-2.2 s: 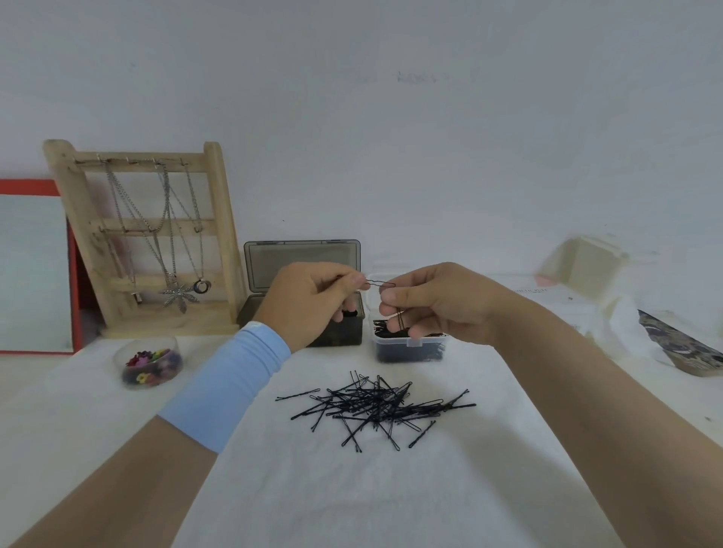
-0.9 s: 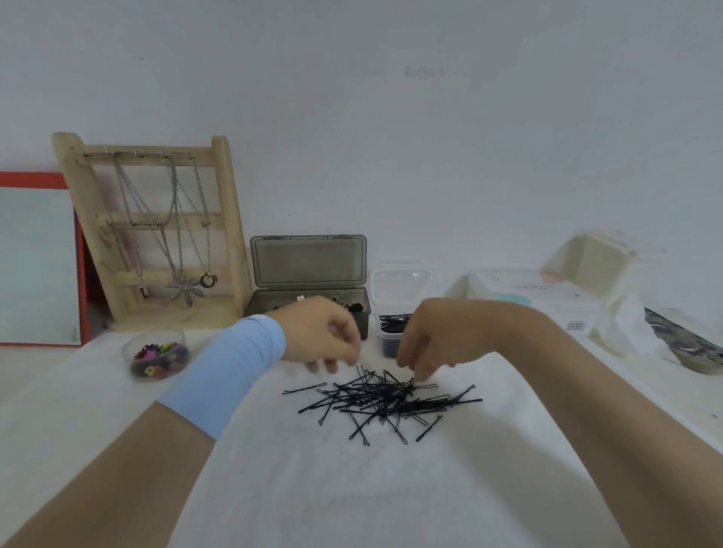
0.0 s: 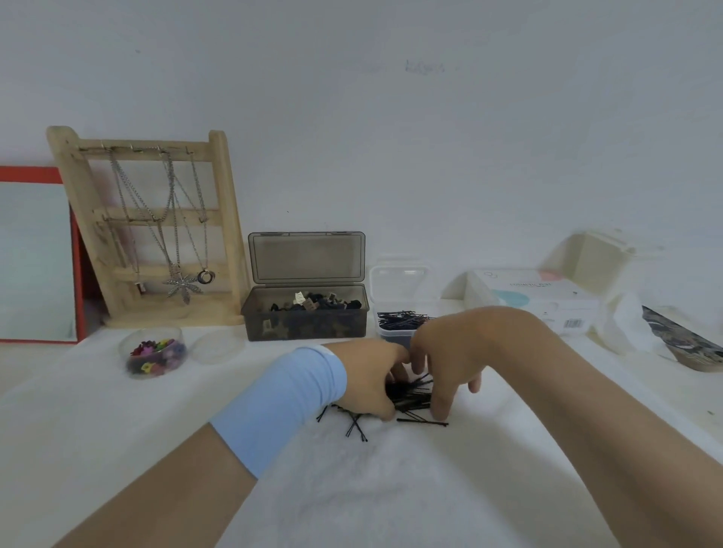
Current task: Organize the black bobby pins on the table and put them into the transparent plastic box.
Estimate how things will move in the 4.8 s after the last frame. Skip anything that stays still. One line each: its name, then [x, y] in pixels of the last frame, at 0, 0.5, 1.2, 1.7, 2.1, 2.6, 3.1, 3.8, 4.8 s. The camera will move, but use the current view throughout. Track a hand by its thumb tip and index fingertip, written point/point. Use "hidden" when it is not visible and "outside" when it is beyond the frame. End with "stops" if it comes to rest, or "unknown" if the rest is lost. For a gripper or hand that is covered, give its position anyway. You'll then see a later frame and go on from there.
bunch of black bobby pins: [407, 395] [394, 398] [391, 393] [379, 393] [377, 390] [388, 349] [397, 324] [405, 314] [427, 318]
left hand: [398, 415]/[416, 365] [381, 413]/[384, 381] [387, 412]/[392, 379] [369, 386]/[373, 385] [368, 405]/[353, 390] [333, 391]/[337, 385] [347, 303]/[353, 308] [370, 298]/[381, 277] [424, 333]/[423, 293]
right hand: [436, 424]/[419, 377] [422, 421]/[405, 383] [407, 428]/[399, 383] [389, 405]/[371, 373] [384, 393]/[388, 382] [391, 358]/[389, 365] [403, 331]/[384, 340] [424, 312]/[408, 311] [449, 323]/[442, 327]

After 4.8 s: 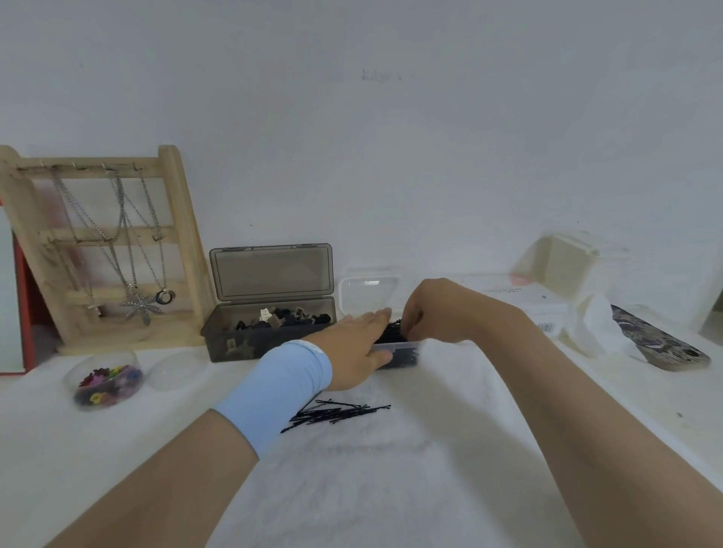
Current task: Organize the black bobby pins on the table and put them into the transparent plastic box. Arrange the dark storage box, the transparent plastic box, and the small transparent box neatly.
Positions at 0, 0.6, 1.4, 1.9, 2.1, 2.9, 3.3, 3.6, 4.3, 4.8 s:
small bunch of black bobby pins: [333, 414] [333, 414] [320, 410] [327, 409] [321, 409] [328, 402] [365, 303] [380, 315] hidden hidden
left hand: [391, 347]/[391, 304] [321, 403]/[306, 373] [271, 416]/[292, 406] [312, 435]/[322, 398] [301, 423]/[314, 395] [313, 407]/[315, 407] [332, 315]/[335, 309] [350, 300]/[357, 298] [385, 311]/[384, 277] [369, 296]/[380, 279]
right hand: [417, 334]/[411, 339] [383, 307]/[366, 315] [351, 417]/[339, 397] [332, 422]/[322, 388] [329, 410]/[324, 400] [329, 406]/[330, 404] [374, 307]/[375, 314] [386, 317]/[388, 314] [413, 303]/[411, 283] [416, 299]/[423, 270]

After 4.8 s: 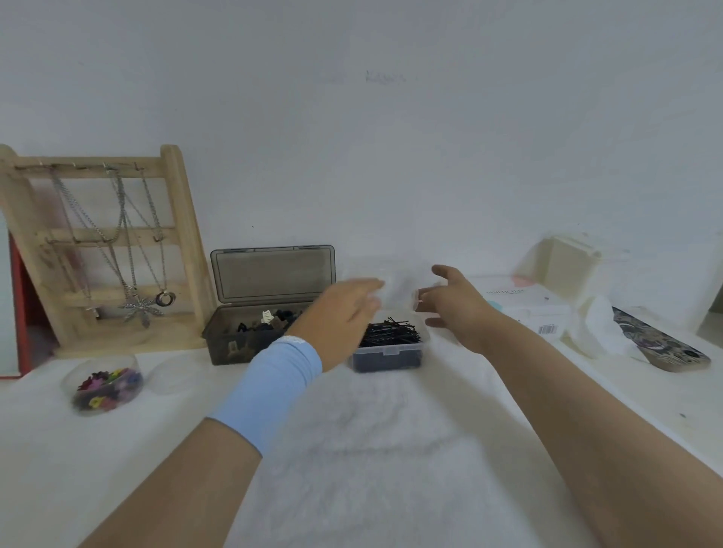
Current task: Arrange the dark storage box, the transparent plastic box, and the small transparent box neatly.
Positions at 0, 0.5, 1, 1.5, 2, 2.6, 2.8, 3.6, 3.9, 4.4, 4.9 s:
transparent rectangular plastic box: [386, 351] [389, 349] [389, 350] [384, 346] [374, 353] [374, 353] [374, 353] [360, 316] [358, 314] [351, 314] [351, 314]
small round clear box of colorful clips: [105, 385] [105, 385] [105, 385] [105, 385] [105, 385] [105, 385] [105, 385] [105, 385] [105, 385] [121, 379] [137, 374]
left hand: [374, 297]/[384, 280] [379, 327]/[385, 312] [384, 347]/[388, 321] [373, 331]/[368, 327] [274, 273]/[256, 237] [259, 334]/[273, 313] [251, 332]/[271, 314] [288, 329]/[305, 297] [291, 333]/[306, 299] [138, 351]/[166, 331] [146, 381]/[143, 338]
right hand: [420, 301]/[426, 271] [411, 319]/[398, 317] [396, 353]/[397, 326] [387, 328]/[392, 310] [334, 277]/[337, 244] [315, 327]/[289, 317] [315, 325]/[291, 315] [371, 332]/[360, 293] [370, 330]/[360, 293] [203, 363]/[191, 329] [174, 400]/[176, 379]

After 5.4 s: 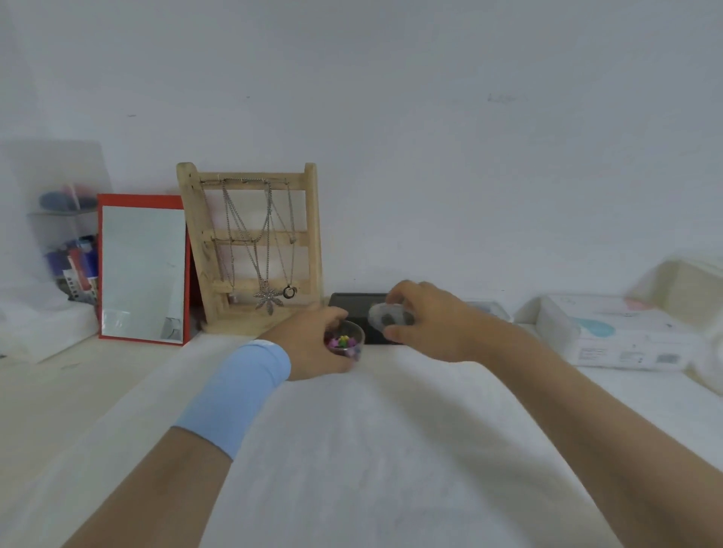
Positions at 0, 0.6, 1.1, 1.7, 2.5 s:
small round clear box of colorful clips: [343, 341] [404, 370] [403, 371] [407, 372] [459, 302]
round clear lid: [391, 318] [407, 351] [403, 353] [407, 356] [461, 290]
left hand: [356, 366]/[350, 318] [395, 349]/[398, 336] [390, 345]/[396, 333] [398, 353]/[400, 335] [426, 328]/[425, 298]
right hand: [384, 326]/[388, 298] [409, 369]/[407, 338] [407, 348]/[403, 328] [408, 360]/[402, 333] [450, 301]/[460, 286]

